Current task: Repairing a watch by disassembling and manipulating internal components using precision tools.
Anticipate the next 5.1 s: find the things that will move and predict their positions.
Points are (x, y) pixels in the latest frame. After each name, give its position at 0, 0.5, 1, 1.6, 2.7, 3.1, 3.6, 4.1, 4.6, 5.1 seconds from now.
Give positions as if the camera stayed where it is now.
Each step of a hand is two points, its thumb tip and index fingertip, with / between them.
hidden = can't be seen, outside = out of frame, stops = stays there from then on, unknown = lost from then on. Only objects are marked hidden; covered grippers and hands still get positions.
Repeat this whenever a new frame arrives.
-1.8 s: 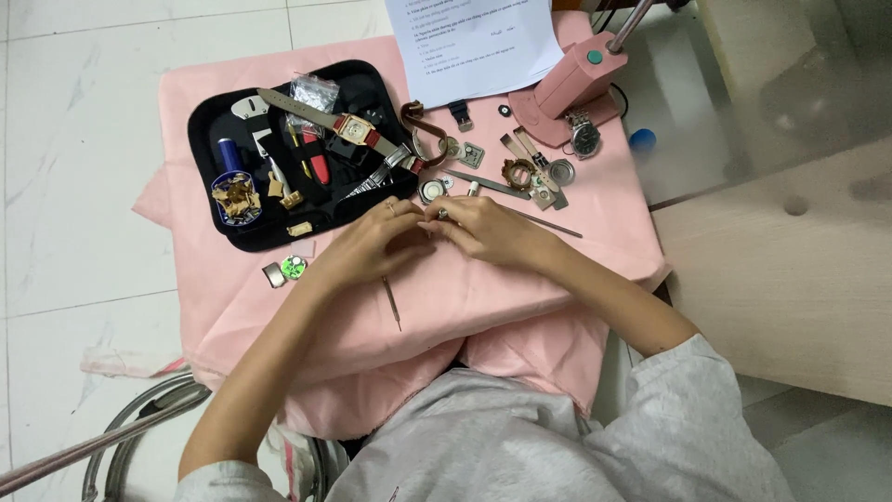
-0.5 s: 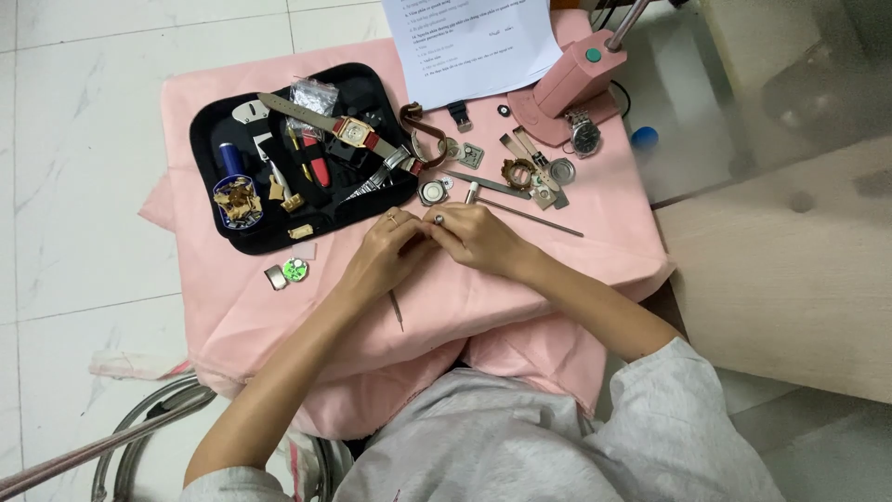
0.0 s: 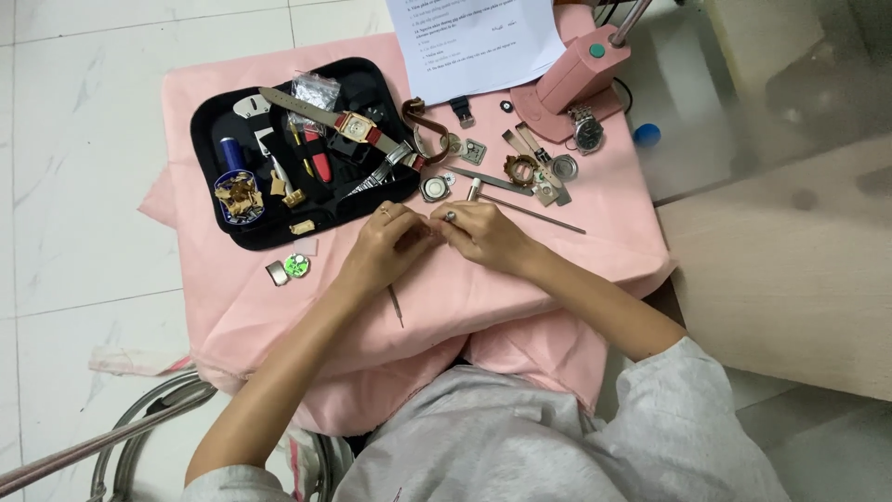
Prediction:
right hand: (434, 217)/(430, 223) (441, 213)/(432, 216) (447, 219)/(439, 226) (440, 230)/(433, 227) (444, 230)/(436, 230) (445, 231)/(435, 229) (447, 227)/(437, 223) (447, 224)/(436, 222) (439, 235)/(434, 231) (430, 228)/(429, 231)

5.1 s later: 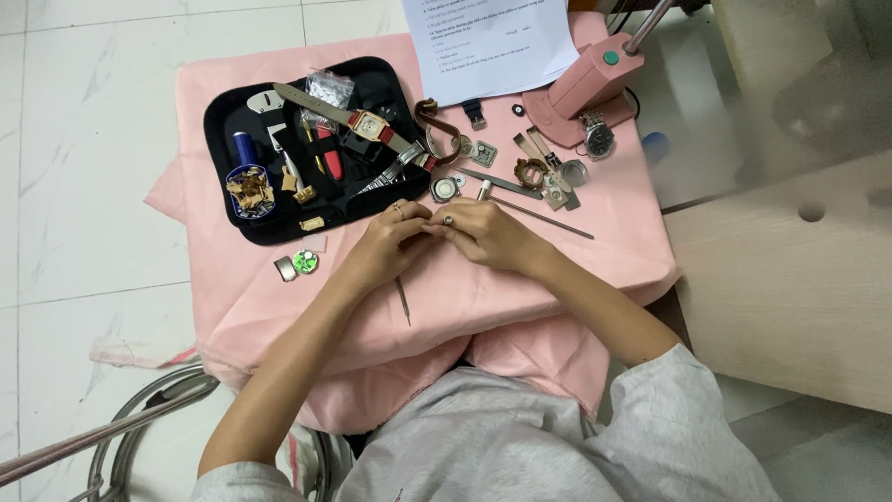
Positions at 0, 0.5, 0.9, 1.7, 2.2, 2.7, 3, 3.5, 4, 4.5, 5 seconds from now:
small silver precision screwdriver: (446, 222) (451, 213) (455, 207) (459, 211) (456, 215) (464, 200) (465, 206) (461, 229) (451, 231) (441, 234) (430, 236)
small metal watch movement: hidden hidden hidden hidden hidden (441, 234) (447, 235) (432, 223) (417, 209) (425, 211) (428, 209)
left hand: (430, 236)/(433, 232) (435, 236)/(437, 233) (435, 238)/(438, 231) (429, 243)/(440, 231) (429, 247)/(438, 234) (433, 247)/(442, 232) (444, 248)/(446, 232) (424, 216)/(427, 212) (413, 196)/(422, 201) (419, 198)/(430, 204) (420, 199)/(434, 202)
right hand: (437, 225)/(435, 229) (438, 214)/(441, 222) (442, 211)/(441, 218) (447, 215)/(443, 224) (444, 218)/(441, 230) (454, 199)/(452, 197) (459, 196)/(455, 159) (452, 210)/(444, 159) (427, 229)/(430, 176) (425, 220)/(427, 192) (433, 204)/(431, 189)

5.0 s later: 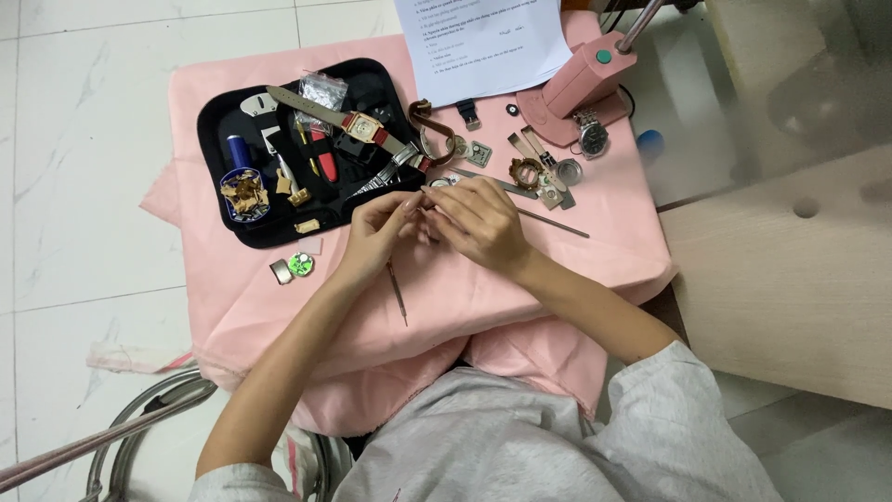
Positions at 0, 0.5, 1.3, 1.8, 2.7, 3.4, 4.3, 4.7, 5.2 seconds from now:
small metal watch movement: (424, 211) (419, 212) (432, 214) (440, 219) (428, 226) (426, 225) (431, 226) (431, 228) (425, 224)
left hand: (415, 202)/(430, 204) (410, 203)/(427, 202) (419, 217)/(427, 207) (423, 226)/(435, 220) (423, 231)/(428, 220) (422, 229)/(427, 219) (427, 229)/(429, 216) (428, 230)/(427, 219) (421, 219)/(423, 211)
right hand: (428, 206)/(426, 191) (430, 208)/(425, 186) (431, 218)/(424, 201) (433, 225)/(427, 210) (430, 220)/(422, 211) (430, 222)/(424, 213) (432, 220)/(426, 208) (434, 222)/(429, 213) (437, 216)/(435, 205)

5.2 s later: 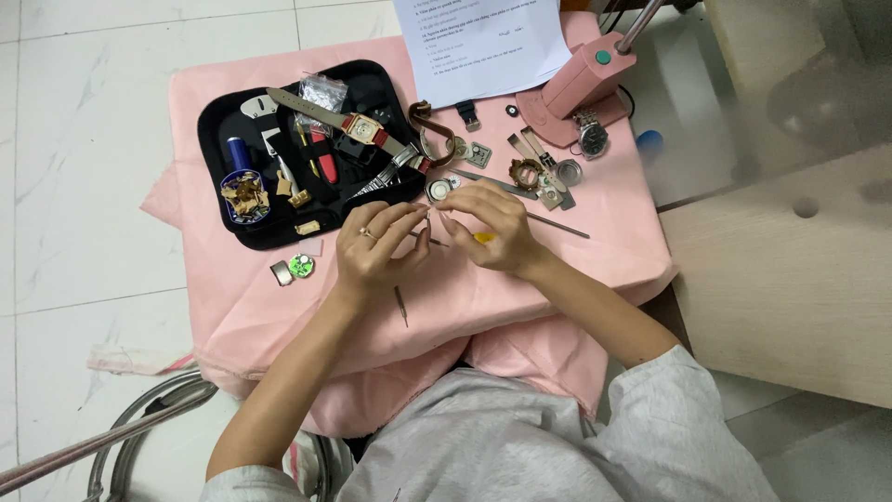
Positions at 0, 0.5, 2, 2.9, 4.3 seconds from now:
small silver precision screwdriver: (429, 240) (429, 240) (433, 229) (448, 213) hidden
small metal watch movement: (425, 224) hidden (412, 206) hidden hidden
left hand: (422, 219)/(423, 212) (422, 218)/(425, 217) (410, 209)/(409, 196) (425, 230)/(429, 225) (425, 244)/(430, 238)
right hand: (437, 217)/(435, 206) (432, 216)/(435, 215) (455, 242)/(426, 211) (450, 210)/(452, 166) (449, 234)/(438, 236)

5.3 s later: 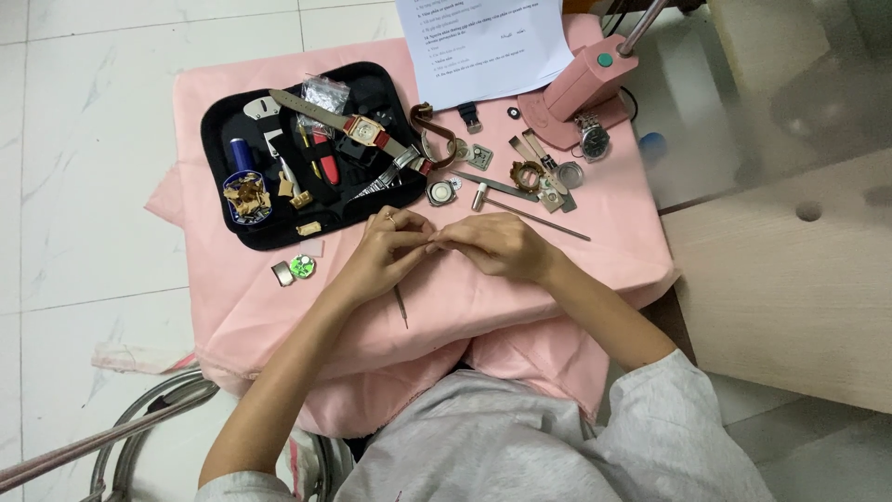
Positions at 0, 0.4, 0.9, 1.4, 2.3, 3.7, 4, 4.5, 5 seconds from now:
left hand: (432, 250)/(435, 246) (434, 251)/(436, 248) (433, 254)/(440, 247) (434, 261)/(439, 253) (429, 263)/(438, 256) (438, 267)/(443, 260) (440, 264)/(439, 258) (439, 256)/(448, 242) (430, 251)/(436, 229)
right hand: (448, 239)/(438, 238) (447, 240)/(442, 237) (448, 236)/(445, 234) (445, 240)/(436, 238) (442, 246)/(424, 234) (453, 247)/(444, 236) (451, 252)/(443, 243) (469, 231)/(472, 224) (459, 240)/(455, 237)

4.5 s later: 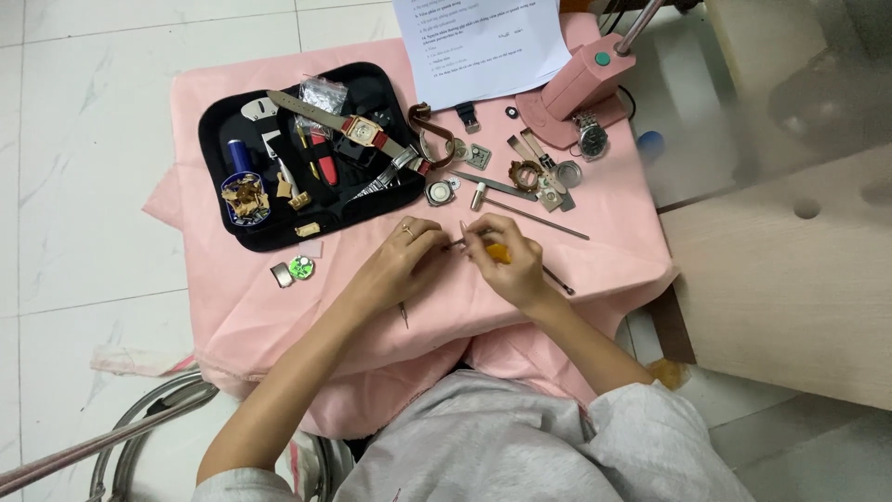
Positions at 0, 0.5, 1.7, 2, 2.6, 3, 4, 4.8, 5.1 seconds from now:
small silver precision screwdriver: (461, 241) (453, 244) (438, 255) (440, 247) (438, 253) (438, 253) (441, 251) (443, 263) (444, 267)
small metal watch movement: (449, 245) (433, 243) (424, 251) (421, 243) (423, 246) (424, 249) (427, 244) hidden hidden
left hand: (438, 257)/(447, 243) (429, 252)/(435, 230) (422, 235)/(417, 257) (413, 224)/(415, 255) (416, 227)/(414, 261) (420, 225)/(419, 265) (417, 221)/(423, 258) (421, 249)/(438, 231) (422, 260)/(438, 236)
right hand: (468, 231)/(471, 224) (458, 240)/(454, 237) (442, 252)/(438, 271) (453, 248)/(448, 249) (447, 258)/(441, 252) (449, 260)/(440, 253) (448, 253)/(440, 249) (457, 248)/(451, 244) (451, 257)/(456, 256)

